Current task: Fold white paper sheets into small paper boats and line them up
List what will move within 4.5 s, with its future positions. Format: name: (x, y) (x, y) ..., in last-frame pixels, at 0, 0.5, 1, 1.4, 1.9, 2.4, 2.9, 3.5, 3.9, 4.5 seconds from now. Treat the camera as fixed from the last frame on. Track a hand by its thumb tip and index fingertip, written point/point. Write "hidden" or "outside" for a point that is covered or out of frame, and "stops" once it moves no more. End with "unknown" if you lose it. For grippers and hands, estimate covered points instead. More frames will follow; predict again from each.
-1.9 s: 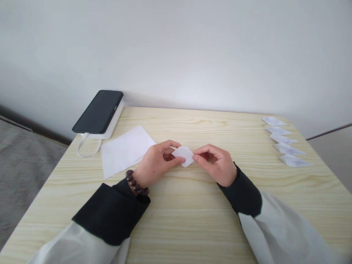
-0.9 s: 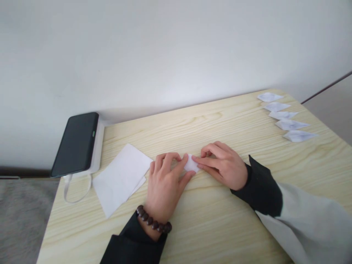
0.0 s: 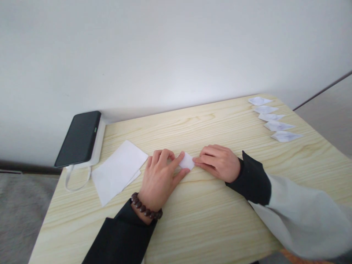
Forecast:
left hand: (186, 168)/(185, 154) (186, 168)/(184, 164) (182, 174)/(184, 165) (176, 181)/(189, 166) (176, 186)/(192, 170) (182, 171)/(186, 164) (184, 168)/(185, 167) (181, 166)/(182, 166) (180, 164)/(182, 164) (181, 164)/(182, 159)
right hand: (196, 163)/(195, 162) (196, 163)/(192, 163) (200, 164)/(192, 164) (197, 163)/(190, 163) (204, 162)/(190, 164) (195, 167)/(190, 160) (195, 165)/(193, 164) (194, 164)/(194, 164) stops

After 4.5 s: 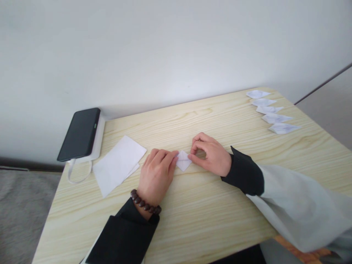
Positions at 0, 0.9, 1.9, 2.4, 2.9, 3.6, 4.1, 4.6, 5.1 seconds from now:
left hand: (177, 158)/(179, 154) (181, 158)/(180, 158) (184, 158)/(184, 159) (188, 162)/(187, 160) (185, 163)/(188, 168) (178, 151)/(180, 166) (181, 157)/(178, 145) (180, 160)/(180, 159) (179, 161)/(180, 160)
right hand: (190, 156)/(193, 157) (185, 158)/(187, 155) (188, 157)/(193, 163) (188, 160)/(191, 163) (188, 163)/(197, 168) (190, 154)/(189, 153) (191, 157)/(185, 148) (189, 156)/(188, 157) (189, 159)/(186, 157)

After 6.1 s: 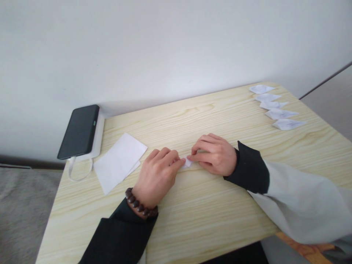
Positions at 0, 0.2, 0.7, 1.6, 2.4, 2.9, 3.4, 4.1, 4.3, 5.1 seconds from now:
left hand: (178, 163)/(184, 165) (178, 164)/(184, 164) (187, 161)/(185, 157) (186, 159)/(186, 158) (190, 162)/(189, 160) (186, 157)/(190, 163) (190, 166)/(191, 167) (191, 161)/(188, 157) (192, 164)/(191, 163) (182, 154)/(184, 159)
right hand: (195, 158)/(190, 160) (198, 155)/(197, 159) (194, 157)/(190, 153) (193, 159)/(194, 159) (194, 160)/(197, 165) (195, 158)/(198, 164) (194, 164)/(195, 167) (197, 157)/(197, 161) (196, 163)/(196, 165) (196, 160)/(198, 165)

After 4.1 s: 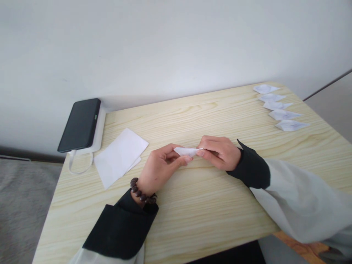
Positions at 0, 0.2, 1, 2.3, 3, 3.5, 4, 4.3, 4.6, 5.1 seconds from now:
left hand: (192, 158)/(189, 154) (193, 161)/(192, 160) (183, 150)/(185, 156) (191, 157)/(191, 146) (186, 157)/(188, 147) (185, 156)/(188, 148) (187, 156)/(190, 150) (185, 156)/(187, 150) stops
right hand: (199, 154)/(199, 158) (197, 160)/(197, 162) (197, 157)/(199, 162) (197, 155)/(199, 160) (192, 159)/(195, 164) (191, 159)/(195, 162) (191, 155)/(195, 159) stops

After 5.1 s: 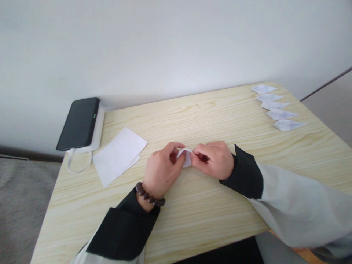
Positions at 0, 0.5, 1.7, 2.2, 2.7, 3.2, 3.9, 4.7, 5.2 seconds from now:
folded white paper boat: (186, 156) (184, 153) (186, 155) (186, 153) (185, 152) (184, 154) (184, 155) (183, 147) (183, 149)
left hand: (184, 153)/(185, 149) (186, 153)/(185, 149) (188, 153)/(187, 151) (186, 152)/(186, 149) (191, 157)/(185, 147) (191, 159)/(188, 158) (193, 160)/(190, 154) (184, 144)/(182, 144) (182, 146)/(184, 147)
right hand: (191, 154)/(196, 160) (192, 153)/(193, 154) (192, 154)/(190, 148) (190, 150)/(190, 150) (190, 151)/(191, 150) (189, 153)/(190, 151) (190, 154)/(190, 153) (187, 142)/(186, 142) (185, 144)/(185, 145)

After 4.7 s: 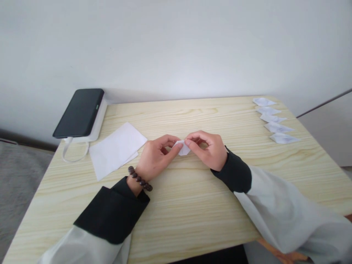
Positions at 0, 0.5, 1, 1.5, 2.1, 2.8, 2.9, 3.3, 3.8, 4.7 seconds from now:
folded white paper boat: (183, 148) (183, 150) (181, 150) (178, 147) (180, 151) (178, 150) (178, 149) (177, 144) (177, 139) (177, 143)
left hand: (185, 145)/(182, 145) (183, 147)/(184, 148) (181, 147)/(182, 148) (182, 151)/(180, 141) (180, 149)/(180, 151) (179, 143)/(178, 147) (178, 143)/(177, 146) (173, 136)/(174, 138) (166, 134)/(168, 133) (172, 145)/(175, 137)
right hand: (188, 143)/(186, 144) (185, 145)/(185, 146) (183, 149)/(184, 150) (183, 147)/(184, 146) (184, 148)/(183, 149) (185, 147)/(184, 149) (186, 146)/(184, 148) (189, 141)/(187, 142) (192, 139)/(189, 137) (186, 148)/(185, 147)

